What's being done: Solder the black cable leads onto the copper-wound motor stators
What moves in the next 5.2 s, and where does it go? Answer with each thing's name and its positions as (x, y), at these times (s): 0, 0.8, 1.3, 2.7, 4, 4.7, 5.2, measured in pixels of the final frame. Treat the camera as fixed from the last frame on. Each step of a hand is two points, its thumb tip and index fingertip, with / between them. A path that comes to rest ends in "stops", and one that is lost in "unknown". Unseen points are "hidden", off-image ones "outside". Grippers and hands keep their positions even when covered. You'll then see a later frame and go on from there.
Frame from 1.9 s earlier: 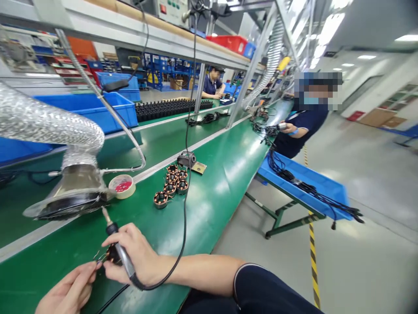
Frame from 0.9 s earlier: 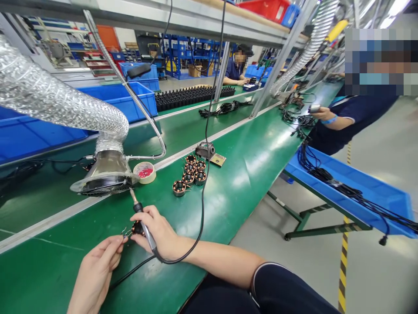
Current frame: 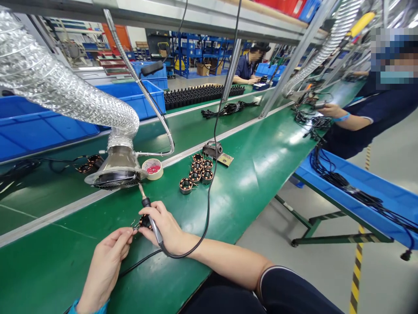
soldering iron: (153, 223) (176, 229) (176, 231) stops
coiled black power cable: (137, 263) outside outside outside outside outside outside
left hand: (135, 231)/(134, 231) (129, 224)/(132, 232) stops
right hand: (141, 232)/(139, 212) (160, 221)/(153, 230) (158, 224)/(151, 233) (158, 224)/(151, 233) (154, 226)/(148, 236) (157, 227)/(150, 235) (157, 224)/(150, 234)

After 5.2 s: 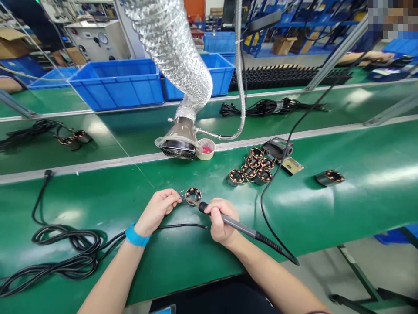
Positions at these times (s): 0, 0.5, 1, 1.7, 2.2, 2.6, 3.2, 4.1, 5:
soldering iron: (230, 222) (228, 219) (232, 217) (214, 209) (202, 205) (202, 206) (203, 203) (204, 200) (233, 217)
coiled black power cable: (67, 251) (69, 250) (67, 252) (66, 253) (63, 250) (64, 249) (71, 244) (65, 251) (65, 255)
left hand: (182, 195)/(180, 202) (182, 198)/(181, 203) (180, 197)/(181, 203) (180, 196)/(181, 203) (181, 192)/(182, 200) (181, 193)/(183, 202) (183, 194)/(182, 203) (190, 197)/(184, 203) (182, 199)/(178, 204)

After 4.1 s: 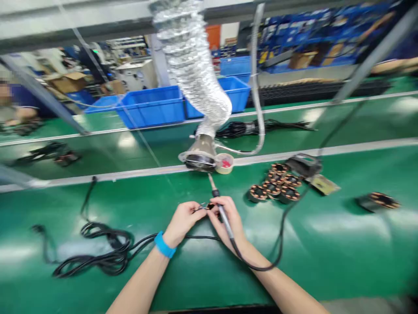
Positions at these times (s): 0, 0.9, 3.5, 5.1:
soldering iron: (223, 215) (254, 235) (256, 232) outside
coiled black power cable: (104, 249) (104, 252) (106, 253) (203, 242)
left hand: (209, 211)/(203, 216) (201, 212)/(197, 217) (203, 207)/(199, 214) (197, 204)/(194, 200)
right hand: (210, 211)/(210, 201) (236, 223)/(224, 225) (236, 218)/(226, 219) (401, 215)/(356, 206)

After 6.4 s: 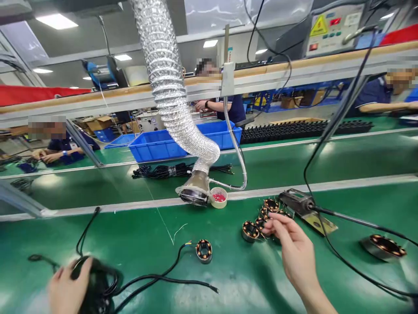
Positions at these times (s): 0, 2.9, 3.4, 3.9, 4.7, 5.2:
coiled black power cable: hidden (108, 262) (108, 262) (108, 262) (108, 262) (175, 267)

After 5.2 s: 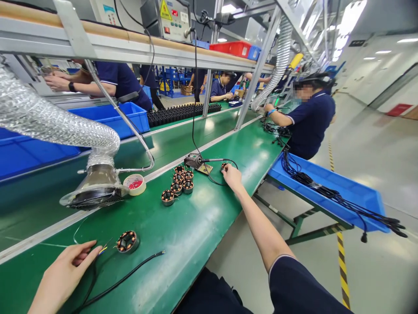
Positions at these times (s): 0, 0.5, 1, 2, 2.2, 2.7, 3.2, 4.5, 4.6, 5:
soldering iron: (212, 160) (212, 160) (212, 160) (211, 159) (219, 159) (201, 199) (170, 204) (158, 228) (162, 227) (163, 228)
coiled black power cable: (91, 283) (85, 294) (85, 295) outside stops
copper-wound motor stator: (225, 167) (202, 189) (186, 188) (182, 189) stops
copper-wound motor stator: (168, 197) (168, 197) (168, 197) (168, 197) (168, 197) (168, 197) (165, 195) (155, 219) (152, 221) (152, 227)
thin solder wire: (39, 242) (39, 242) (39, 242) (22, 233) (18, 234) (51, 210) (45, 226) (38, 242) stops
left hand: (101, 248)/(96, 246) (101, 248)/(96, 246) (103, 247)/(99, 245) (82, 236)/(85, 235) (79, 230)/(76, 222) (82, 241)/(91, 243) (107, 244)/(107, 251) (131, 245)/(136, 248) (135, 248)/(137, 258) (131, 232)/(133, 238)
right hand: (224, 171)/(225, 168) (201, 195)/(202, 191) (183, 196)/(181, 193) (209, 150)/(206, 152) (213, 154)/(212, 157) (184, 192)/(182, 183) (162, 202)/(153, 194) (156, 223)/(141, 217) (160, 227)/(145, 222) (149, 236)/(148, 217)

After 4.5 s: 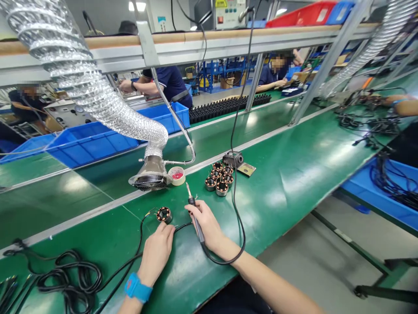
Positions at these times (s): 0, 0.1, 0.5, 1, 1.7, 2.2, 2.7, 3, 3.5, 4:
copper-wound motor stator: (194, 212) (191, 213) (191, 218) (189, 220) (186, 224) (186, 224) (185, 225) (185, 225) (186, 222) (190, 217)
left hand: (174, 229)/(177, 233) (177, 233)/(178, 242) (175, 219)/(176, 224) (178, 224)/(177, 232) (175, 220)/(178, 227) (173, 223)/(176, 224) (173, 214)/(178, 220) (176, 225)/(177, 229) (174, 227)/(177, 235) (181, 236)/(182, 235)
right hand: (196, 216)/(184, 207) (200, 221)/(187, 212) (190, 226)/(190, 209) (192, 228)/(186, 213) (189, 231)/(185, 216) (188, 231)/(185, 215) (187, 231)/(184, 216) (187, 232)/(185, 216) (189, 229)/(187, 213) (192, 224)/(190, 209)

